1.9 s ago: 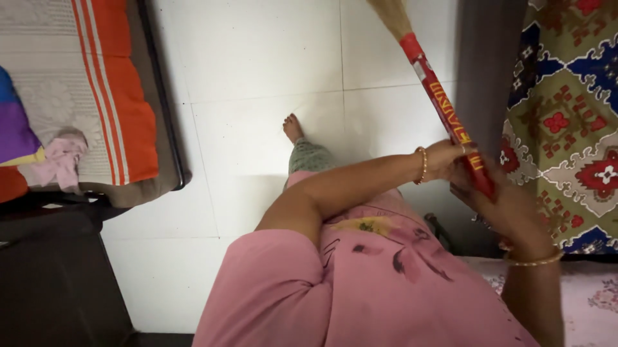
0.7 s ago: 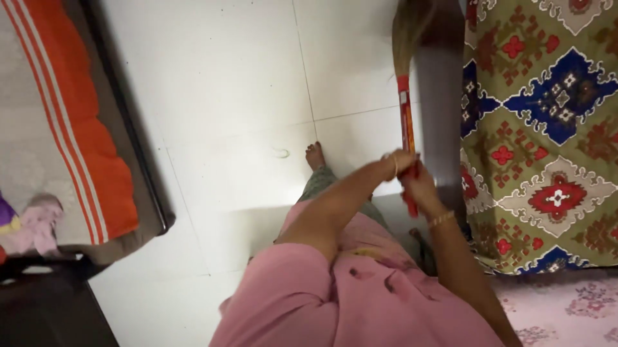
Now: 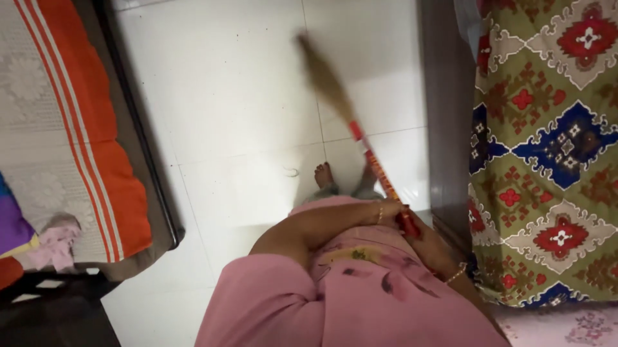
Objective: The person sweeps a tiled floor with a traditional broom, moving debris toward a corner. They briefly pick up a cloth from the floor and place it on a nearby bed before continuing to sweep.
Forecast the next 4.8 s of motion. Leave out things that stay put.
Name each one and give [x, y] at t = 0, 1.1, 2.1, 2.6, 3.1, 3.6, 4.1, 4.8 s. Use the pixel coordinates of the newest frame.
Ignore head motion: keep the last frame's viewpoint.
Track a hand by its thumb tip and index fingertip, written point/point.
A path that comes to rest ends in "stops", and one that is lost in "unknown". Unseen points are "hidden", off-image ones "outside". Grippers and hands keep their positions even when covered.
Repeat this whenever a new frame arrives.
grass broom with red handle: [358, 136] [274, 136] [285, 181] [328, 168] [355, 139] [292, 236] [275, 192] [290, 202]
left hand: [411, 202]/[416, 208] [333, 137]/[342, 141] [370, 169]/[371, 165] [398, 173]/[399, 171] [451, 151]/[452, 138] [348, 202]/[354, 200] [348, 168]/[349, 162] [364, 167]/[365, 167]
right hand: [400, 234]/[403, 207] [345, 149]/[335, 137] [380, 205]/[365, 195] [401, 197]/[391, 190] [451, 187]/[428, 175] [364, 236]/[353, 228] [369, 204]/[347, 191] [379, 204]/[346, 188]

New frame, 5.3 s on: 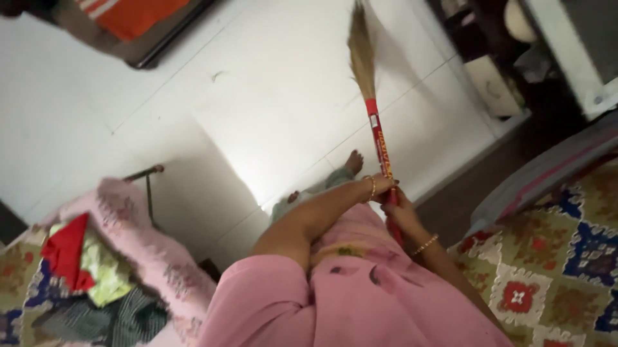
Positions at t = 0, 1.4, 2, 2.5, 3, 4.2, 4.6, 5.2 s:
grass broom with red handle: [373, 114] outside [380, 16] [303, 4] [306, 44] [273, 19] [212, 54] [325, 3]
left hand: [396, 181]/[393, 186] [373, 70]/[373, 83] [373, 85]/[363, 96] [353, 73]/[354, 85] [355, 88]/[355, 92] [288, 59]/[283, 60] [272, 78]/[272, 86] [338, 74]/[332, 72]
right hand: [382, 205]/[385, 182] [370, 74]/[369, 67] [357, 78]/[366, 71] [348, 57]/[353, 40] [347, 102]/[351, 86] [272, 67]/[277, 57] [279, 84]/[272, 73] [320, 86]/[331, 71]

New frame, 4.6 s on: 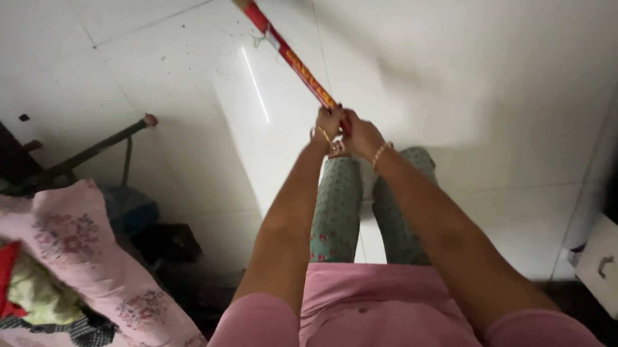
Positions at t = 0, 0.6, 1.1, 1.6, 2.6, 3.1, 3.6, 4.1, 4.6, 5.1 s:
grass broom with red handle: [267, 29] [507, 75] outside outside [316, 166] [150, 201] [270, 237] [148, 212] [397, 258] [308, 218]
left hand: [342, 108]/[336, 111] [441, 203]/[433, 182] [464, 48]/[449, 47] [379, 26]/[368, 35] [424, 265]/[408, 232] [292, 213]/[305, 218] [385, 275]/[394, 272] [361, 245]/[380, 224] outside [466, 149]/[493, 147]
right hand: [346, 134]/[346, 109] [404, 219]/[434, 199] [416, 76]/[429, 57] [374, 55]/[385, 40] [430, 338]/[427, 300] outside/[272, 337] outside outside/[349, 332] outside [584, 326]/[506, 240]

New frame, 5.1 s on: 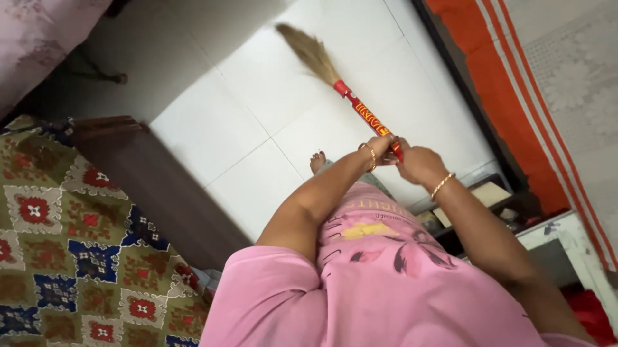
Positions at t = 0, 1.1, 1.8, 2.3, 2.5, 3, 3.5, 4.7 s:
grass broom with red handle: [347, 93] [366, 4] [406, 28] outside [357, 11] outside outside outside
left hand: [398, 137]/[400, 146] [417, 65]/[420, 74] [469, 56]/[475, 58] [466, 30]/[468, 38] [426, 47]/[428, 50] [409, 15]/[415, 26] [379, 14]/[391, 21] [362, 0]/[370, 9]
right hand: [401, 166]/[404, 144] [432, 83]/[428, 60] [495, 60]/[485, 49] [495, 50]/[489, 8] [453, 58]/[436, 27] [412, 22]/[404, 3] [394, 10]/outside outside

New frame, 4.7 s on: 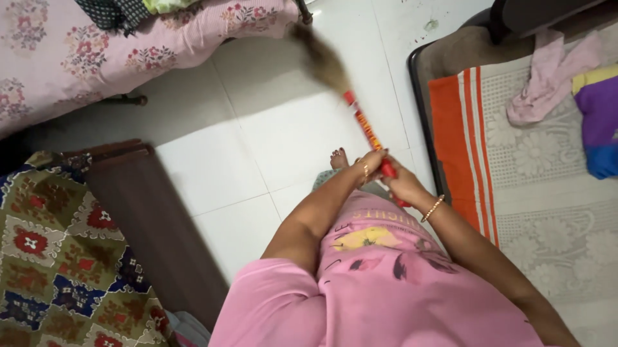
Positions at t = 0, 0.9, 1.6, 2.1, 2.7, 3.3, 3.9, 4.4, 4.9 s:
grass broom with red handle: [352, 104] [409, 50] outside outside outside outside outside outside outside
left hand: [386, 150]/[391, 157] [432, 111]/[434, 116] [426, 53]/[431, 63] [371, 6]/[381, 20] outside outside outside outside outside
right hand: [380, 181]/[379, 157] [440, 138]/[440, 106] [430, 61]/[431, 34] [377, 2]/outside outside outside outside outside outside

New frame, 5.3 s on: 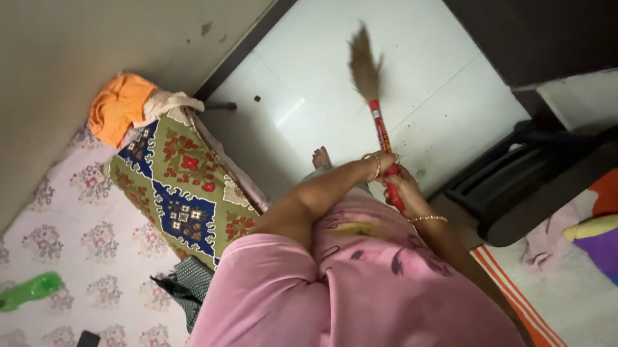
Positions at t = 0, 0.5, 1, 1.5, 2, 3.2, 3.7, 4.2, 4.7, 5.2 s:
grass broom with red handle: [376, 111] [341, 37] [358, 32] [313, 21] outside [391, 27] [350, 186] [358, 203] [370, 164] [394, 151]
left hand: [395, 154]/[395, 165] [354, 95]/[351, 104] [345, 88]/[344, 100] [325, 66]/[327, 82] [317, 10]/[322, 18] [331, 100]/[327, 109] [267, 194]/[257, 195] [315, 202]/[305, 203] [296, 171]/[294, 175] [331, 164]/[321, 167]
right hand: [387, 176]/[385, 166] [340, 120]/[351, 97] [315, 86]/[331, 72] [307, 71]/[316, 57] outside [307, 93]/[325, 100] [262, 173]/[277, 184] [311, 188]/[316, 190] [289, 157]/[307, 173] [327, 158]/[337, 164]

